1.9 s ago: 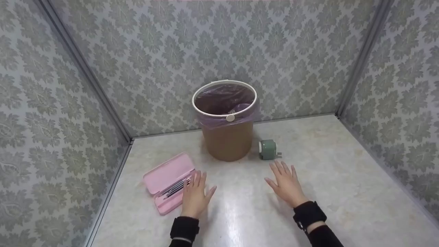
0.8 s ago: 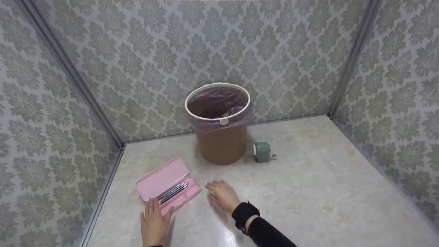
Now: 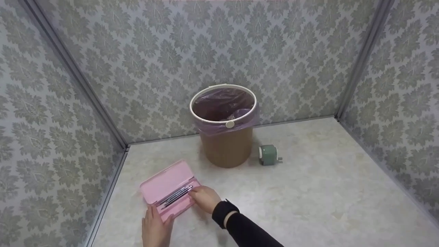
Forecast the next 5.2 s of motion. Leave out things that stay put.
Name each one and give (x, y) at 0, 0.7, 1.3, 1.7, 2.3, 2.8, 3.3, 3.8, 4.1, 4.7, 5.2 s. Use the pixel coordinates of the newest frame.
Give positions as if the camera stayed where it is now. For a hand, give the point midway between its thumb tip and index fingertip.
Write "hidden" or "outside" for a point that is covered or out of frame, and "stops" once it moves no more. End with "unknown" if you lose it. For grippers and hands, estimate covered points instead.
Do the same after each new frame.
dark pencil: hidden hidden hidden hidden hidden hidden hidden hidden hidden (200, 191) (220, 189)
right hand: (189, 193) (184, 199) (182, 195) (181, 193) (180, 194) (183, 194) (183, 194) (183, 190) (186, 189) (201, 188) (220, 189)

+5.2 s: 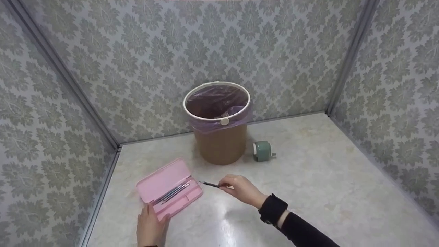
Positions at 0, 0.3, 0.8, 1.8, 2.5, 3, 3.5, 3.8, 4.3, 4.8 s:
dark pencil: (216, 186) (227, 183) (243, 181) (241, 191) (239, 193) (240, 198) (242, 198) (243, 198) (241, 198) (241, 203)
left hand: (156, 208) (162, 200) (204, 180) (238, 186) (237, 191) (232, 197) (233, 199) (234, 200) (230, 198) (227, 204)
right hand: (216, 187) (226, 186) (239, 185) (237, 194) (244, 193) (247, 194) (244, 197) (244, 198) (248, 197) (251, 201)

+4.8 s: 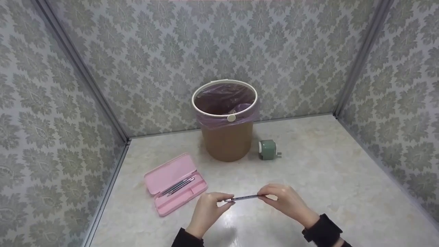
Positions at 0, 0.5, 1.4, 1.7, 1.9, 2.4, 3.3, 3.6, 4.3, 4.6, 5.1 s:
green hand-crank pencil sharpener: (268, 150) (268, 150) (268, 150) (268, 150) (268, 150) (266, 149) (265, 149) (265, 149) (265, 149) (267, 153) (267, 166)
left hand: (231, 198) (232, 200) (227, 201) (228, 201) (228, 202) (227, 201) (226, 201) (226, 200) (225, 200) (224, 201) (222, 200)
right hand: (255, 196) (255, 198) (260, 171) (263, 158) (264, 151) (260, 146) (260, 146) (262, 144) (262, 145) (263, 149) (263, 162)

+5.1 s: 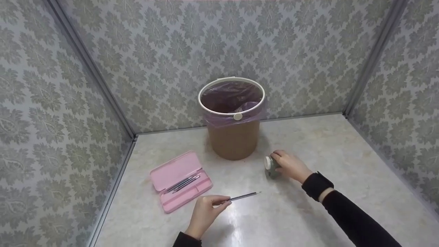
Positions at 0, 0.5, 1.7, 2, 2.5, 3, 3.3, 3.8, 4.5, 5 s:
dark pencil: (242, 197) (241, 197) (239, 203) (240, 204) (245, 203) (247, 203) stops
green hand-crank pencil sharpener: (274, 166) (273, 188) (270, 204) stops
left hand: (227, 199) (226, 199) (226, 204) (226, 205) (232, 204) (233, 204) stops
right hand: (269, 162) (270, 183) (264, 198) stops

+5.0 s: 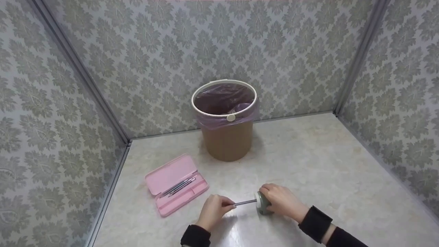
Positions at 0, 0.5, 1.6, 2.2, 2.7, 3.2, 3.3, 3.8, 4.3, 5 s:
left hand: (232, 204) (232, 203) (238, 203) (239, 202) (239, 203) (240, 203) (243, 201) (254, 199) (259, 199) (258, 200)
right hand: (261, 198) (261, 199) (262, 198) (262, 198) (261, 198) (261, 199) (261, 198) (261, 198) (260, 197) (272, 190)

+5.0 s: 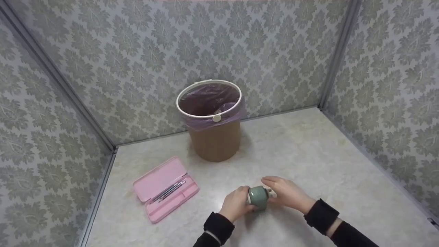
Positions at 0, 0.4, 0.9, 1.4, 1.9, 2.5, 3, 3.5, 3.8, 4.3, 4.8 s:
right hand: (262, 188) (269, 186) (272, 189) (268, 191) (265, 191) (267, 198) (266, 202) (267, 205) (268, 205) stops

